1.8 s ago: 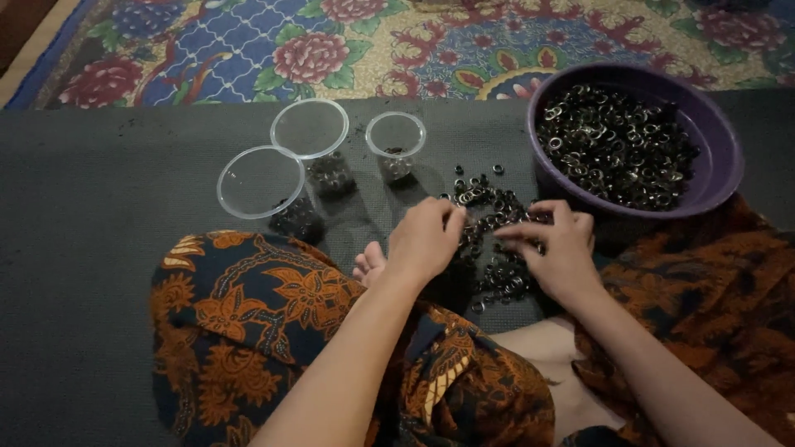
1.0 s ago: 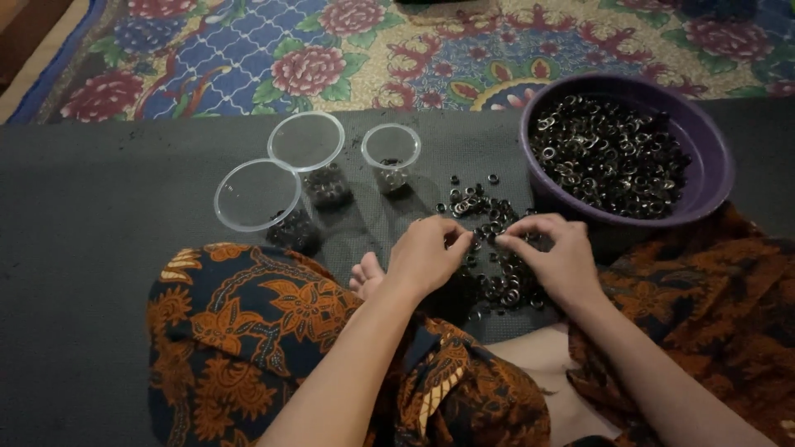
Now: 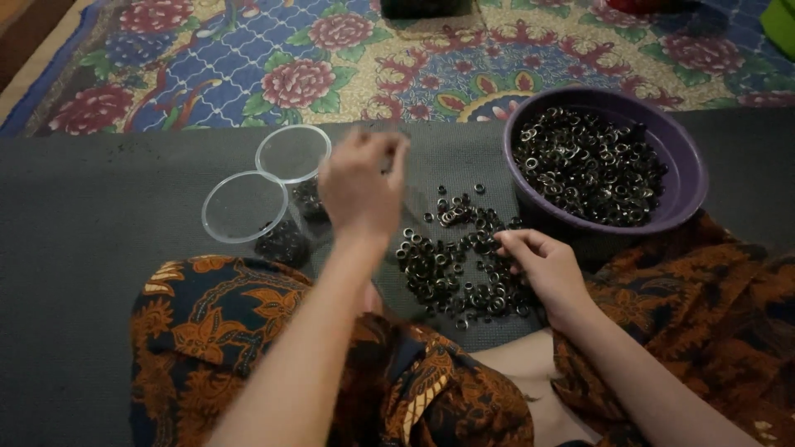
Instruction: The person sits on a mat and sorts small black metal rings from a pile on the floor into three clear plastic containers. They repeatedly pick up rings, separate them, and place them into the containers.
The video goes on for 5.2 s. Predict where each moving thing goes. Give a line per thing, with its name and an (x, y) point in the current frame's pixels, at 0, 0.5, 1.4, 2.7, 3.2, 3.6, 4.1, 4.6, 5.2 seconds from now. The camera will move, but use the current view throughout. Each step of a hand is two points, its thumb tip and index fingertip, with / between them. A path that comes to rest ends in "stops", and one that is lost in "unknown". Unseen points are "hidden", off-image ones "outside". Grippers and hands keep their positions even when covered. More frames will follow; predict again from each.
small black metal ring: hidden hidden hidden hidden (493, 247) (484, 243) (478, 232) hidden hidden
left hand: (402, 140)/(400, 145) (437, 238)/(433, 218) (444, 252)/(459, 243) (474, 289)/(472, 277) (485, 260)/(484, 255) (472, 248)/(481, 248) (474, 233)/(476, 239) (428, 195)/(427, 197) (459, 279)/(458, 274)
right hand: (502, 237)/(498, 239) (477, 277)/(509, 253) (517, 245)/(517, 232) (509, 292)/(508, 285) (500, 250)/(499, 248) (504, 243)/(500, 245) (501, 238)/(502, 236) (490, 288)/(492, 271) (521, 261)/(522, 247)

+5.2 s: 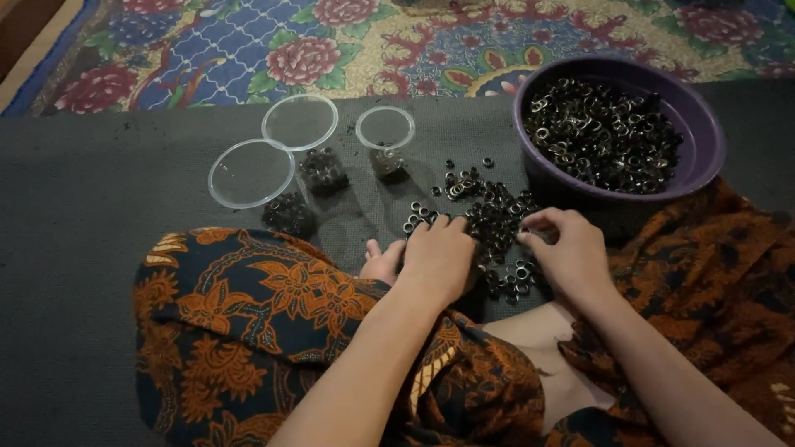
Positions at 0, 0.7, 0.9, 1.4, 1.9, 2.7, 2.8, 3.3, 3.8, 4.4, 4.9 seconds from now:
small black metal ring: hidden hidden hidden (482, 225) (491, 222) (441, 156) (401, 106) hidden hidden hidden hidden
left hand: (462, 259)/(461, 254) (476, 257)/(473, 257) (484, 254)/(475, 254) (478, 218)/(481, 215) (481, 222)/(479, 217) (441, 158)/(445, 158) (395, 104)/(399, 105) (454, 248)/(483, 237) (453, 246)/(456, 232) (474, 235)/(465, 231) (461, 246)/(464, 241)
right hand: (524, 241)/(525, 227) (515, 284)/(515, 282) (512, 285)/(514, 280) (507, 275)/(509, 277) (509, 233)/(511, 227) (521, 211)/(517, 207) (517, 218)/(514, 209) (495, 258)/(492, 241) (514, 228)/(512, 227) (521, 228)/(517, 228) (498, 260)/(488, 252)

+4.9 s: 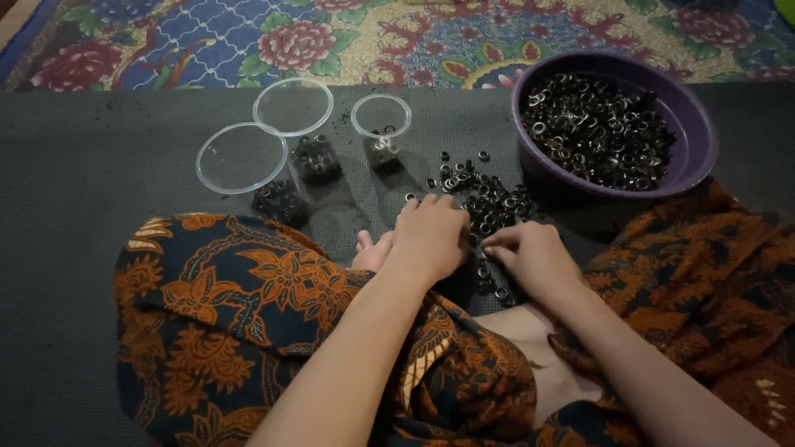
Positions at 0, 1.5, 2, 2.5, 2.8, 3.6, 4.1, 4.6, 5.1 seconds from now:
small black metal ring: hidden (499, 205) (492, 201) (491, 210) (423, 125) hidden hidden hidden hidden
left hand: (458, 240)/(461, 235) (494, 212)/(496, 207) (481, 205)/(485, 206) (485, 213)/(487, 216) (418, 124)/(422, 137) (405, 245)/(412, 246) (418, 218)/(425, 216) (423, 196)/(420, 194) (419, 209)/(423, 208)
right hand: (494, 254)/(485, 246) (506, 208)/(506, 204) (506, 202)/(502, 197) (495, 208)/(495, 206) (515, 187)/(508, 194) (480, 252)/(482, 243) (468, 236)/(461, 214) (491, 228)/(501, 226) (461, 282)/(460, 279)

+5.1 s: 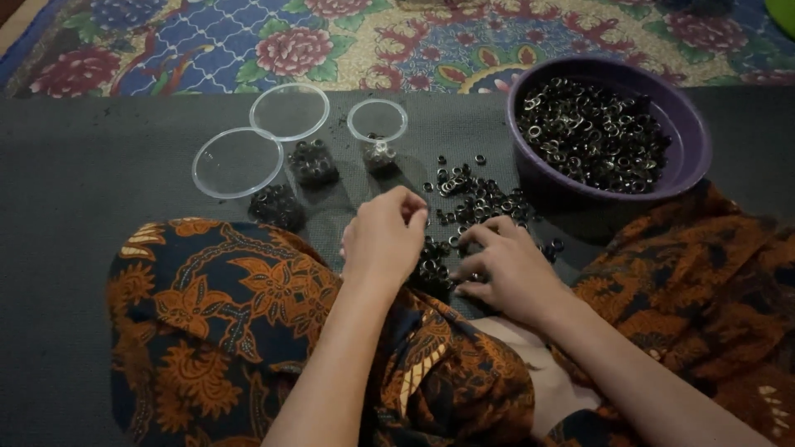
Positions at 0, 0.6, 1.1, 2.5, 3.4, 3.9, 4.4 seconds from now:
left hand: (421, 217)/(424, 216) (418, 235)/(427, 236) (424, 243)/(430, 241) (363, 100)/(355, 78) (389, 221)/(394, 215) (409, 237)/(407, 225) (394, 223)/(398, 217)
right hand: (463, 289)/(462, 286) (457, 291)/(460, 275) (456, 290)/(461, 277) (453, 238)/(449, 229) (432, 228)/(438, 221) (443, 134)/(453, 124) (430, 218)/(426, 205)

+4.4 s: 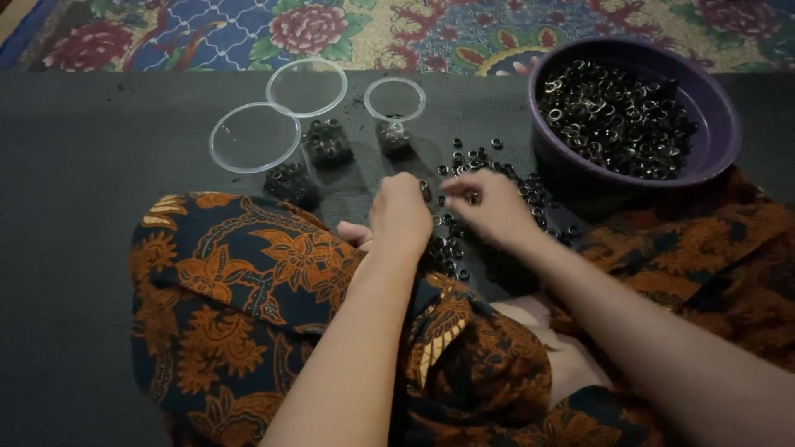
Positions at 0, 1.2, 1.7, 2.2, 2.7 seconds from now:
small black metal ring: hidden (484, 193) (417, 66) hidden hidden
left hand: (411, 207)/(415, 202) (485, 202)/(481, 194) (413, 83)/(422, 72) (455, 204)/(459, 199) (475, 195)/(478, 193)
right hand: (447, 203)/(443, 191) (483, 201)/(488, 191) (484, 216)/(481, 203) (480, 212)/(484, 213) (475, 209)/(480, 182)

